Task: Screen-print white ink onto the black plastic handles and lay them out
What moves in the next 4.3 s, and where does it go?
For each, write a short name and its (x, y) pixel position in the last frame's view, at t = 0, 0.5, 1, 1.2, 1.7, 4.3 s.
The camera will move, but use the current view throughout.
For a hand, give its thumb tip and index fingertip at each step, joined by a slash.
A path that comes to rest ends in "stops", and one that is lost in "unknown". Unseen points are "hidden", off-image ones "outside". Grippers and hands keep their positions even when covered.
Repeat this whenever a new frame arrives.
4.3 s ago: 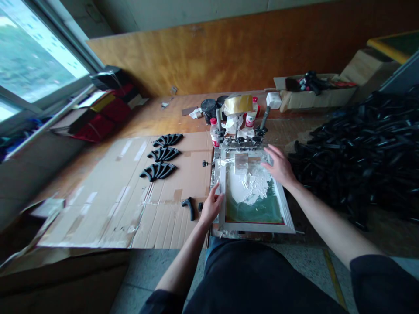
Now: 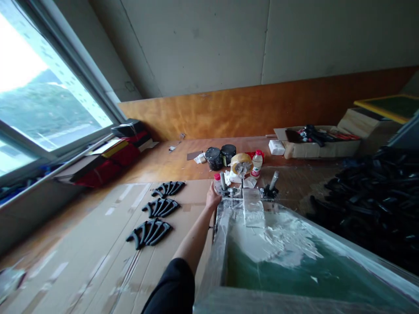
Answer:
clear plastic bottle with red cap: hidden hidden (234, 291) (248, 296) (263, 287) (219, 185)
white wiping tissue: hidden hidden (281, 285) (286, 281) (290, 289) hidden

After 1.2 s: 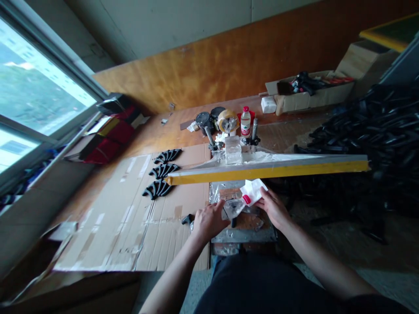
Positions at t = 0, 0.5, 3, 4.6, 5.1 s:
clear plastic bottle with red cap: (232, 208) (242, 201) (210, 144) stops
white wiping tissue: (254, 191) (256, 195) hidden (227, 214) (263, 197)
black plastic handle: (234, 222) (234, 222) (234, 222) (213, 231) (217, 222)
left hand: (227, 222)/(225, 205) (233, 213)/(232, 198) unknown
right hand: (261, 188)/(256, 186) (264, 190)/(256, 190) (261, 190)/(258, 188) (230, 227)/(219, 223) (263, 183)/(259, 183)

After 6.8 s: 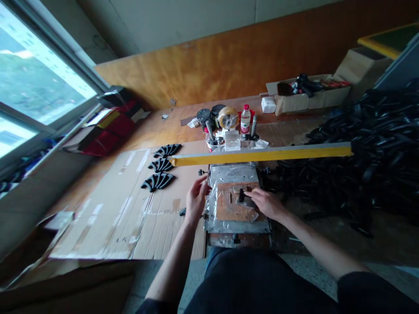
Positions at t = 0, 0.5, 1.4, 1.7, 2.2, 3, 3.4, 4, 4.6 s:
aluminium screen-printing frame: (252, 154) (245, 198) (243, 198) (244, 198) (248, 154) (246, 155) (246, 155) (243, 199) (242, 197)
small ink-covered squeegee: (232, 140) (232, 140) (239, 201) (237, 192) (231, 139) (231, 139) (231, 139) (231, 139) (232, 202)
black plastic handle: (244, 194) hidden hidden hidden (230, 199) (174, 223) (169, 222) stops
left hand: (206, 182)/(207, 178) (206, 191)/(213, 190) (217, 204)/(215, 196) (217, 203)/(215, 196) (191, 163)/(204, 160) (184, 219)/(187, 228) (194, 186)/(195, 194) (206, 191)/(213, 190) (218, 203)/(216, 197)

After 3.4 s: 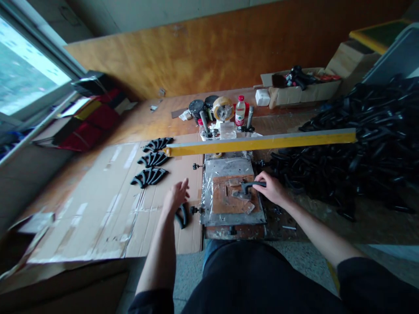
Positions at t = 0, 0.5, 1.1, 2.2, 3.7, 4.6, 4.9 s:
aluminium screen-printing frame: (252, 142) (241, 191) (239, 190) (258, 154) (257, 137) (244, 189) (242, 188)
small ink-covered squeegee: (228, 131) (228, 131) (230, 195) (219, 136) (219, 136) (219, 136) (224, 181)
black plastic handle: (253, 184) hidden hidden (229, 191) (178, 218) (169, 221) (169, 221)
left hand: (189, 180)/(190, 188) (203, 185)/(209, 183) (214, 197)/(211, 190) (185, 156)/(200, 153) (176, 202)/(181, 207) (212, 199)/(209, 191) (214, 199)/(211, 192)
right hand: (256, 186)/(256, 183) (262, 172)/(262, 168) (239, 194)/(236, 198) (260, 159)/(261, 162) (247, 180)/(247, 178) (248, 161)/(247, 151) (232, 182)/(229, 182)

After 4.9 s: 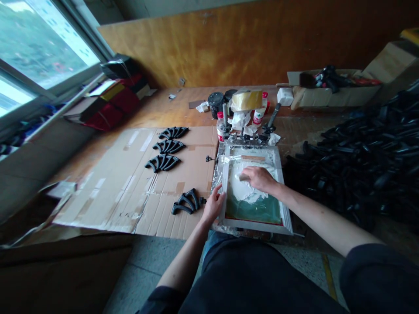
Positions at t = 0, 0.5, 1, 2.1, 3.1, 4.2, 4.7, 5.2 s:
aluminium screen-printing frame: (252, 188) (253, 188) (263, 184) (264, 135) (260, 185) (253, 188) (291, 142) (258, 142)
small ink-covered squeegee: (245, 176) (248, 190) (245, 151) (245, 151) (245, 151) (250, 178) (249, 127) (249, 127)
black plastic handle: hidden hidden hidden hidden hidden hidden (247, 186) (211, 198)
left hand: (225, 193)/(222, 186) (225, 193)/(223, 187) (210, 171)/(222, 172) (185, 212)/(189, 219) (215, 175)/(223, 174) (224, 192)/(222, 185) (207, 140)/(221, 141) (221, 194)/(233, 198)
right hand: (245, 179)/(242, 179) (253, 190)/(242, 191) (270, 139)/(268, 132) (315, 190)/(307, 187) unknown

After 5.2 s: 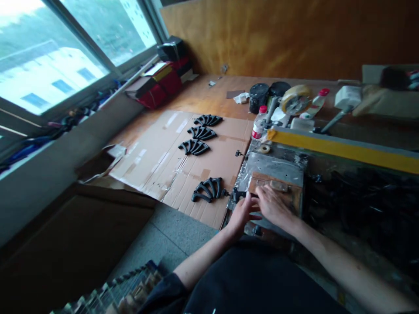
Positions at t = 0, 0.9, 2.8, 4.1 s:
aluminium screen-printing frame: (340, 150) (340, 150) (340, 150) (292, 200)
black plastic handle: (211, 186) (205, 184) (196, 163) (196, 163)
black plastic handle: (218, 185) (210, 179) (201, 165) (201, 165)
black plastic handle: (204, 189) (199, 186) (191, 162) (191, 162)
black plastic handle: (199, 196) (191, 190) (186, 160) (186, 160)
black plastic handle: (240, 194) (185, 195) (180, 160) (180, 160)
left hand: (249, 193)/(259, 200) (197, 196)/(203, 204) (220, 191)/(220, 184) (256, 175)/(257, 175)
right hand: (256, 195)/(257, 198) (209, 185)/(214, 187) (333, 223)/(321, 218) unknown

